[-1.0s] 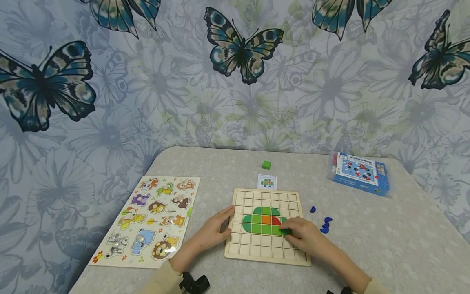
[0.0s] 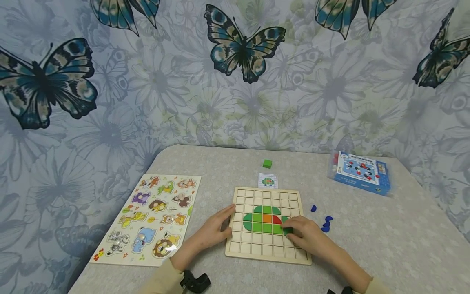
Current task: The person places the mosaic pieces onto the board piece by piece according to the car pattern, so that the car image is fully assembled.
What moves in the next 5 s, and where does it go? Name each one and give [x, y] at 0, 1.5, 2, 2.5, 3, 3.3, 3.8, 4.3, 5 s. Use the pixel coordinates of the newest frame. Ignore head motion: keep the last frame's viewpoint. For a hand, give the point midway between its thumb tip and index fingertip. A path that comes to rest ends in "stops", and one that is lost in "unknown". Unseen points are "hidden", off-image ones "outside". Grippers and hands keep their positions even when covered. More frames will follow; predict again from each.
blue semicircle mosaic piece: [314, 208] [312, 207] [310, 207] [257, 231] [255, 235] stops
right hand: [277, 231] [302, 206] [301, 207] [249, 230] [245, 237] [246, 237] [298, 208] [321, 218] [314, 215]

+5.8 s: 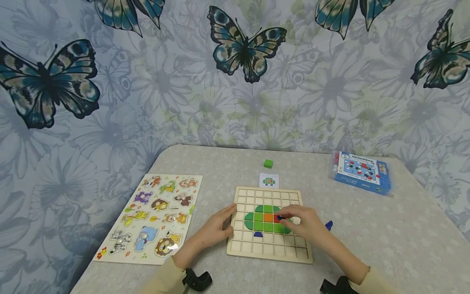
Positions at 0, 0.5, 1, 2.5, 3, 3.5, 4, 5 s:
blue semicircle mosaic piece: [280, 217] [258, 237] stops
blue semicircle mosaic piece: [329, 225] [329, 225] [329, 225] [327, 224] [324, 220] [284, 232] [279, 236] [278, 236]
right hand: [273, 218] [248, 238] [248, 240] [318, 218] [316, 219] [277, 232] [270, 237] [270, 236]

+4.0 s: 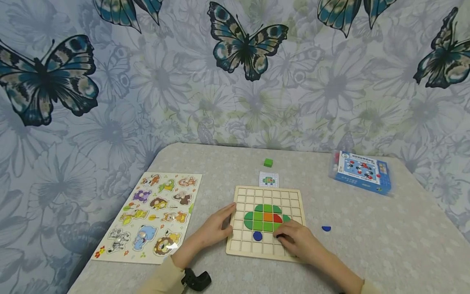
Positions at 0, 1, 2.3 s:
blue semicircle mosaic piece: [326, 229] [326, 229] [301, 225]
right hand: [270, 237] [270, 236] [292, 226]

